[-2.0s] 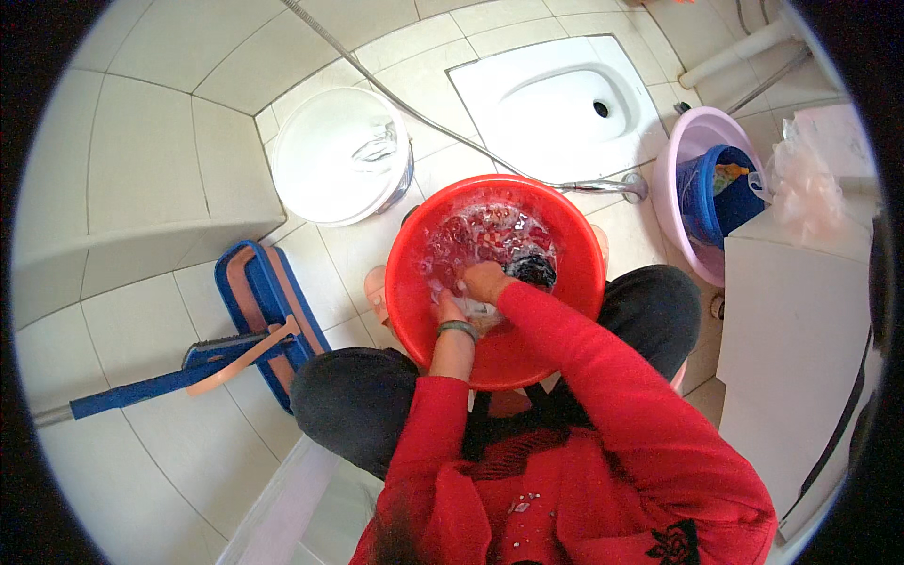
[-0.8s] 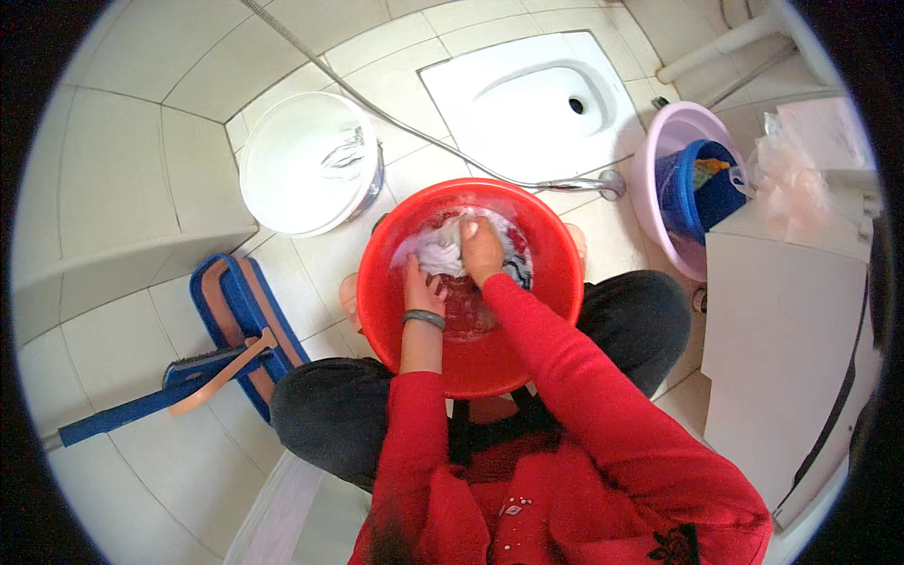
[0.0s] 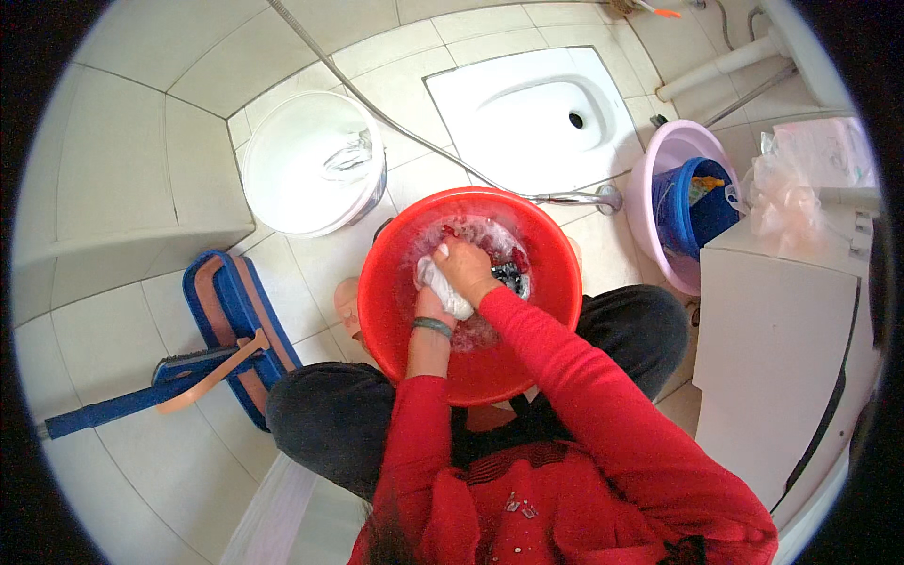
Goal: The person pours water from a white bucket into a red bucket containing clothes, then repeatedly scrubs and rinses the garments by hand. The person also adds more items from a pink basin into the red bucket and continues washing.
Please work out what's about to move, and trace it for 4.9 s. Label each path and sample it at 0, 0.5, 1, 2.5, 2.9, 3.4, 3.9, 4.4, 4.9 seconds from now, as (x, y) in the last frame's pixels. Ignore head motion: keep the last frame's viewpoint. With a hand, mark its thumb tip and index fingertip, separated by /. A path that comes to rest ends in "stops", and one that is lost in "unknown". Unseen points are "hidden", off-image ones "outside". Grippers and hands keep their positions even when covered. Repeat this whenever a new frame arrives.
white cloth garment: (444, 287) (450, 271) (437, 295) (449, 289) (454, 282) (463, 289) (473, 281) (465, 284) (479, 270)
left hand: (423, 259)/(444, 252) (423, 264)/(425, 260) (415, 260)/(442, 257) (433, 273)/(448, 265) (444, 275)/(452, 260) (442, 227)/(463, 229) (450, 222)/(473, 229) (445, 229)/(469, 218) (465, 236)/(479, 217)
right hand: (436, 253)/(445, 256) (463, 241)/(469, 237) (436, 286)/(431, 282) (445, 262)/(452, 267) (469, 255)/(471, 258) (467, 268)/(466, 265) (492, 232)/(461, 247) (513, 255)/(493, 254) (517, 214)/(500, 218)

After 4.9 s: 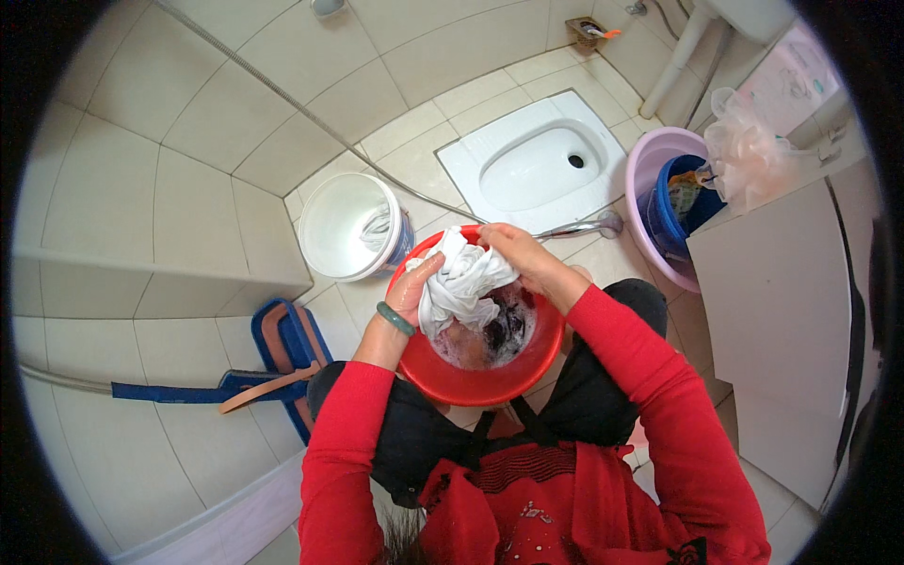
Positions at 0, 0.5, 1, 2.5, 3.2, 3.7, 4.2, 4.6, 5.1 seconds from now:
white cloth garment: (460, 282) (464, 261) (479, 250) (466, 294) (453, 264) (427, 280) (436, 298) (438, 271) (447, 283)
left hand: (442, 256)/(457, 244) (442, 253)/(452, 238) (440, 253)/(444, 242) (464, 293)/(470, 271) (369, 253)/(390, 248) (359, 248)/(381, 246) (372, 252)/(410, 259) (356, 262)/(388, 239) (364, 253)/(396, 239)
right hand: (482, 236)/(474, 243) (496, 220)/(488, 232) (517, 213)/(505, 222) (467, 255)/(464, 254) (525, 210)/(515, 207) (489, 259)/(476, 280) (480, 269)/(466, 274) (516, 252)/(509, 253) (476, 277)/(469, 284)

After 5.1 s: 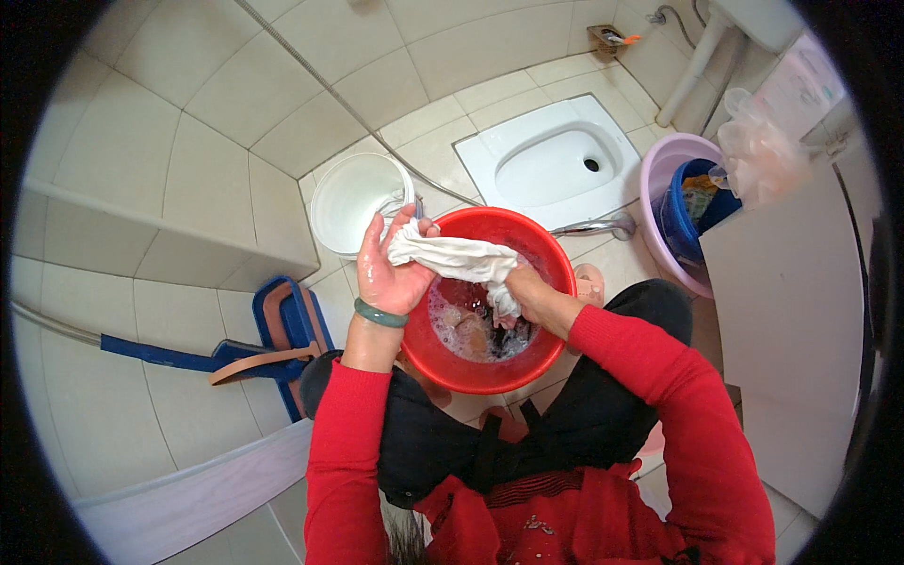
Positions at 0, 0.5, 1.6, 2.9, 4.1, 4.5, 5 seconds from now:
white cloth garment: (459, 258) (490, 267) (484, 258) (476, 290) (490, 297) (486, 295) (477, 298)
left hand: (378, 215)/(411, 205) (422, 219)/(436, 223) (415, 242)/(403, 209) (449, 286)/(443, 280) (477, 282)/(491, 276) (470, 276)/(495, 275) (485, 280)/(495, 281)
right hand: (488, 258)/(480, 266) (514, 230)/(475, 249) (536, 252)/(522, 246) (489, 280)/(493, 272) (490, 272)/(501, 274) (469, 320)/(476, 318) (481, 307)/(494, 307)

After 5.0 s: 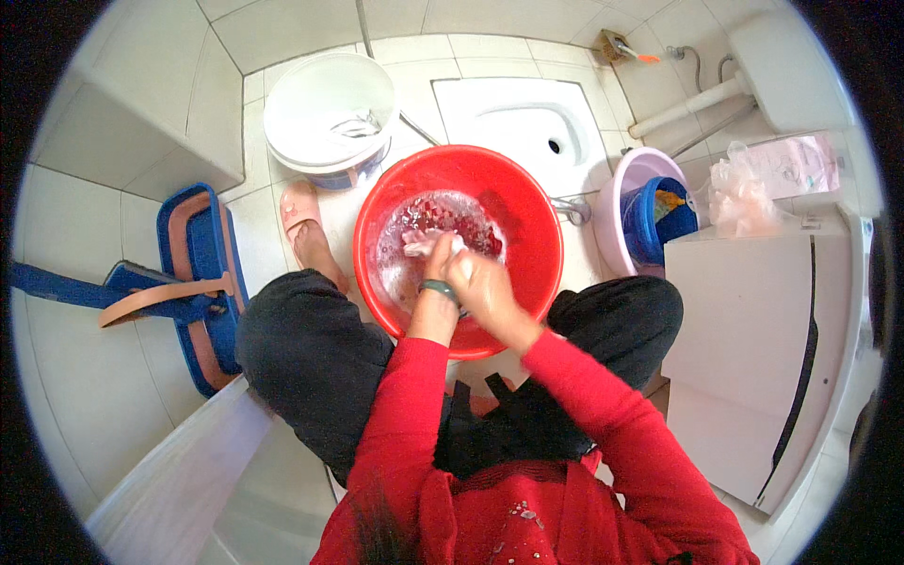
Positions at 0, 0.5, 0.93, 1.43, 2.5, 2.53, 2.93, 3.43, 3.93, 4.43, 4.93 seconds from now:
white cloth garment: (445, 247) (454, 243) (468, 260) (453, 263) (448, 265) (450, 266) (444, 251) (439, 241) (443, 248) stops
left hand: (453, 229)/(464, 233) (499, 253)/(486, 236) (449, 215)/(468, 224) (430, 229)/(442, 230) (419, 230)/(447, 236) (421, 230)/(446, 234) (417, 237)/(441, 231) (409, 233)/(418, 233) (416, 238)/(427, 253) (420, 232)/(443, 226) (419, 230)/(440, 227)
right hand: (458, 259)/(465, 261) (465, 247)/(462, 229) (467, 294)/(458, 271) (450, 257)/(453, 255) (446, 278)/(437, 249) (444, 283)/(436, 252) (440, 231)/(447, 227) (449, 229)/(463, 224) (454, 244)/(450, 224) (437, 233)/(446, 230) (451, 222)/(461, 222)

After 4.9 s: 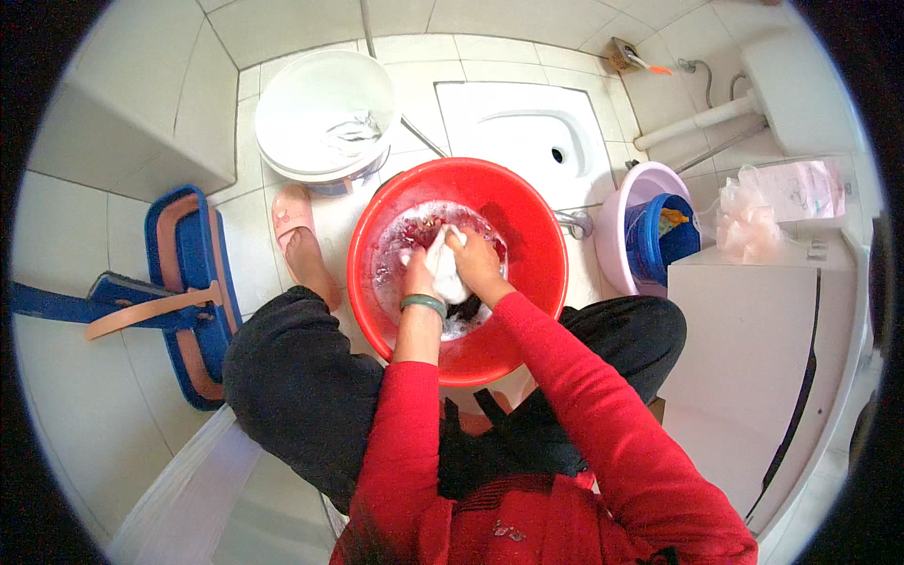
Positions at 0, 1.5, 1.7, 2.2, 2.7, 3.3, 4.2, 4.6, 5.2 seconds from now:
white cloth garment: (445, 264) (433, 267) (440, 264) (450, 274) (470, 262) (501, 263) (454, 255) (491, 261) (441, 251)
left hand: (417, 243)/(439, 240) (413, 255)/(412, 257) (409, 257)/(435, 270) (424, 243)/(441, 241) (437, 203)/(448, 205) (456, 169)/(507, 188) (445, 213)/(447, 214) (484, 208)/(482, 205) (431, 213)/(429, 214)
right hand: (451, 236)/(461, 236) (447, 261)/(449, 247) (439, 261)/(440, 249) (455, 257)/(459, 255) (495, 261)/(468, 241) (525, 246)/(493, 243) (470, 247)/(457, 234) (526, 250)/(477, 249) (441, 280)/(461, 258)

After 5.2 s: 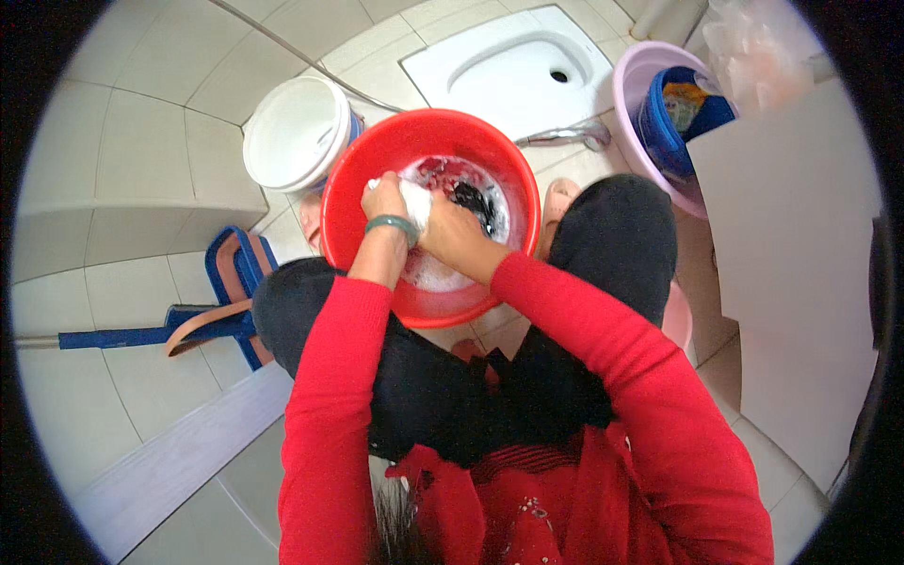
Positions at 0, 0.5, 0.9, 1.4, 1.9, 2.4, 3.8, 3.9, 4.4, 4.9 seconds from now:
white cloth garment: (412, 205) (501, 74) (680, 278) hidden hidden hidden hidden hidden hidden hidden
beige stocking sock: (436, 268) (436, 268) (436, 268) (436, 268) (449, 260) (423, 210) (455, 191) (437, 163) (395, 132) (414, 134)
left hand: (394, 175)/(396, 177) (355, 127)/(367, 131) (352, 142)/(366, 142) (364, 129)/(377, 130) (340, 126)/(358, 127) (366, 128)/(377, 129) (435, 167)/(453, 160) (424, 160)/(438, 147) (372, 142)/(382, 118) (383, 138)/(397, 115)
right hand: (414, 231)/(433, 206) (523, 106)/(540, 69) (672, 301)/(690, 279) (715, 191)/(711, 174) (445, 270)/(436, 251) (436, 188)/(440, 193) (433, 148)/(453, 161) (432, 122)/(437, 150) (461, 64)/(460, 49) (479, 37)/(457, 44)

